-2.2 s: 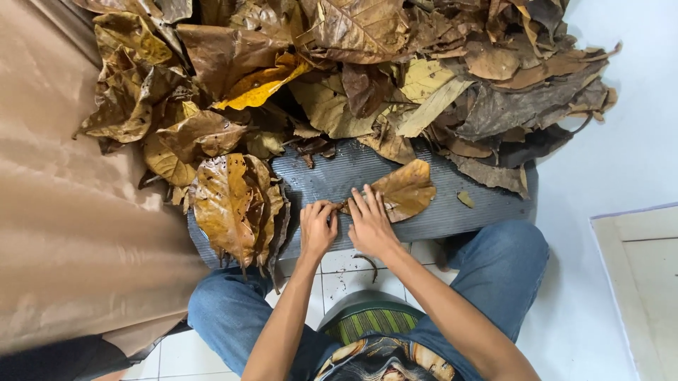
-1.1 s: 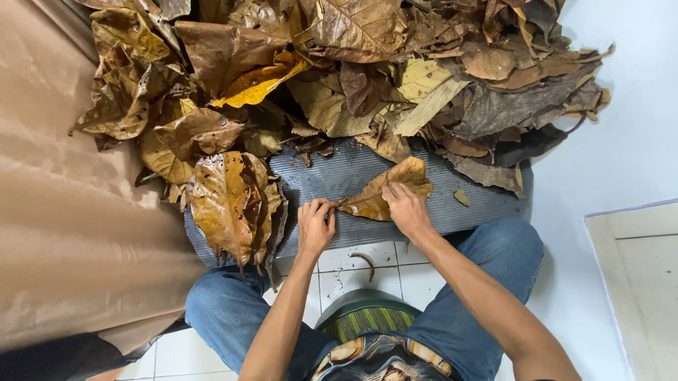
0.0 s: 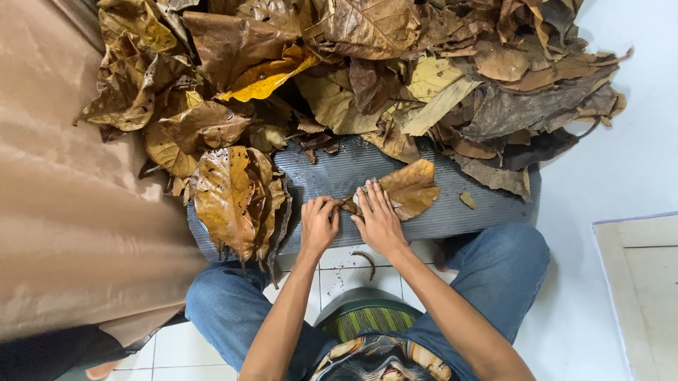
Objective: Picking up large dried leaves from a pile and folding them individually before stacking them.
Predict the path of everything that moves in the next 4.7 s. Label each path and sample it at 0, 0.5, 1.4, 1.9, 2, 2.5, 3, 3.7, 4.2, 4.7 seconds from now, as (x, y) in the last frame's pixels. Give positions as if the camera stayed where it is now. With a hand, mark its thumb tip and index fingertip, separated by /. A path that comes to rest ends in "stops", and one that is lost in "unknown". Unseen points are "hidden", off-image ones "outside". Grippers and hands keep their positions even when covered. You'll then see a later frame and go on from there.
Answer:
small gray wiping wad: (358, 197) (357, 197) (397, 191) (421, 188) (393, 189) (392, 194) (374, 203) (372, 201) (379, 201) hidden
right hand: (352, 215)/(358, 189) (352, 205)/(354, 194) (353, 207)/(353, 205) (416, 184)/(420, 185) (397, 191)/(397, 191) (388, 198)/(398, 195) (366, 215)/(373, 197) (370, 217)/(364, 204) (381, 210)/(373, 204) (411, 199)/(406, 194)

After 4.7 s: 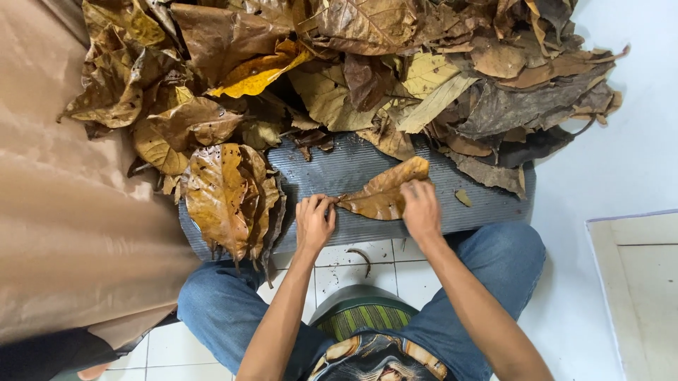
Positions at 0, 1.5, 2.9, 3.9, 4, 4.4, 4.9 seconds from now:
right hand: (408, 197)/(402, 191) (380, 211)/(361, 198) (366, 204)/(353, 199) (378, 209)/(371, 198) (407, 199)/(406, 184) (344, 214)/(337, 207) (439, 182)/(438, 169)

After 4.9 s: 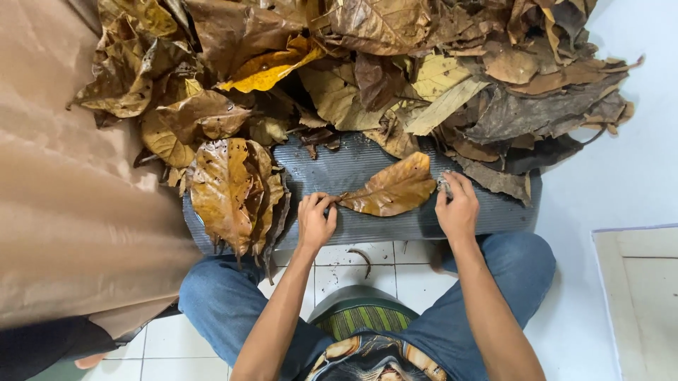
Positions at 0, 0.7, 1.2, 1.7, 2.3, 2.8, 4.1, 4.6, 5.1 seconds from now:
golden-brown dried leaf: (391, 187) (398, 199) (391, 199) (399, 196) (400, 194) (391, 196) (403, 194) (387, 196) (389, 195)
small gray wiping wad: (443, 184) (343, 195) (428, 179) (358, 194) (354, 187) (433, 178) (365, 186) (412, 170) (387, 183)
right hand: (445, 187)/(444, 174) (347, 206)/(338, 194) (426, 191)/(425, 175) (357, 205)/(354, 193) (367, 194)/(366, 180) (429, 185)/(431, 172) (370, 199)/(361, 187) (410, 176)/(411, 163) (419, 196)/(415, 180)

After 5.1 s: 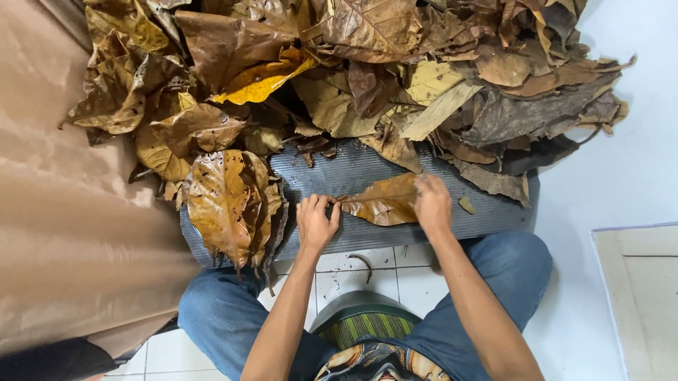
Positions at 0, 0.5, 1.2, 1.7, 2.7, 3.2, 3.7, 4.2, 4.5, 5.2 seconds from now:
small gray wiping wad: (385, 188) (363, 200) (361, 194) (436, 168) (441, 168) (443, 168) (436, 175) (432, 181) (431, 182) (336, 203)
left hand: (338, 204)/(333, 205) (337, 206)/(332, 205) (337, 205)/(333, 205) (337, 206)/(332, 206) (332, 210)/(328, 210) (332, 211)/(330, 206) (371, 254)/(372, 223) (359, 195)/(354, 193) (360, 190)/(353, 169) (327, 213)/(331, 207)
right hand: (418, 200)/(414, 184) (366, 205)/(358, 196) (363, 204)/(358, 194) (433, 176)/(431, 164) (356, 199)/(350, 194) (446, 172)/(444, 164) (434, 177)/(432, 166) (431, 182)/(430, 171) (430, 183)/(431, 172) (339, 205)/(332, 200)

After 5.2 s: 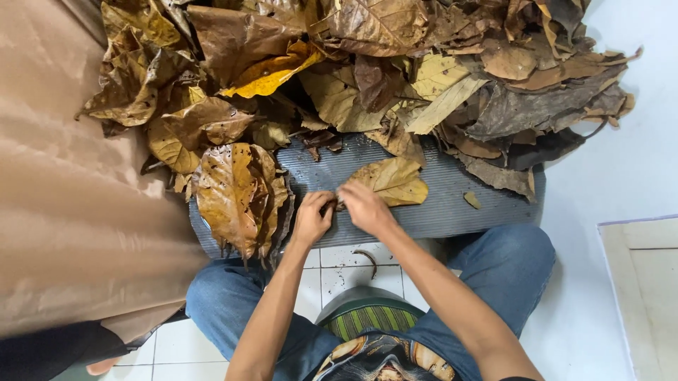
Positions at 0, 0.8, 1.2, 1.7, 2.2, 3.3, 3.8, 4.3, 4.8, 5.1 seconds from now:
small gray wiping wad: (341, 196) (401, 202) (404, 190) (406, 176) (412, 191) (407, 180) (413, 191) (342, 198) (426, 181) (331, 199)
left hand: (331, 205)/(336, 200) (334, 203)/(336, 199) (330, 207)/(335, 201) (333, 206)/(337, 201) (334, 204)/(337, 200) (332, 204)/(336, 199) (332, 205)/(335, 199) (331, 206)/(334, 200) (329, 208)/(335, 199) (328, 208)/(321, 193)
right hand: (344, 198)/(336, 192) (397, 208)/(388, 201) (353, 210)/(344, 205) (406, 181)/(402, 170) (416, 201)/(407, 189) (408, 185)/(404, 175) (416, 200)/(407, 189) (349, 205)/(340, 202) (428, 190)/(425, 179) (341, 212)/(332, 204)

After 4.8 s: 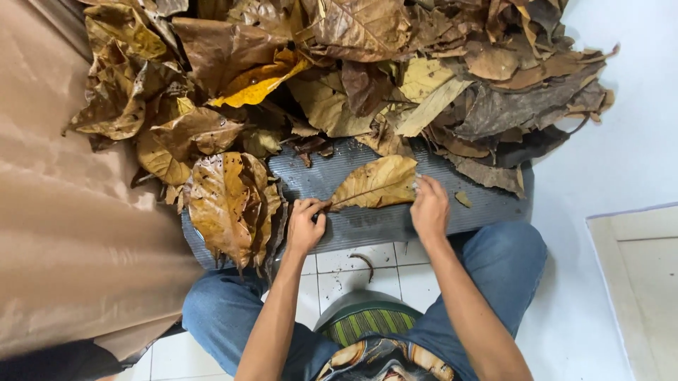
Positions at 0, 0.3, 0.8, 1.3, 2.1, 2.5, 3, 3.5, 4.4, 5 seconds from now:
golden-brown dried leaf: (376, 183) (382, 183) (377, 185) (377, 189) (377, 188) (376, 188) (375, 188) (378, 188) (376, 188) (375, 202)
small gray wiping wad: (417, 183) (324, 205) (430, 185) (369, 201) (373, 201) (414, 176) (405, 191) (348, 207) (378, 198) (377, 174)
left hand: (323, 214)/(328, 205) (322, 214)/(314, 199) (322, 216)/(328, 206) (328, 214)/(329, 209) stops
right hand: (420, 192)/(416, 181) (335, 217)/(326, 209) (433, 191)/(431, 180) (374, 212)/(364, 204) (378, 211)/(367, 205) (414, 187)/(407, 178) (410, 199)/(401, 192) (356, 217)/(345, 210) (385, 207)/(374, 199) (381, 182)/(374, 173)

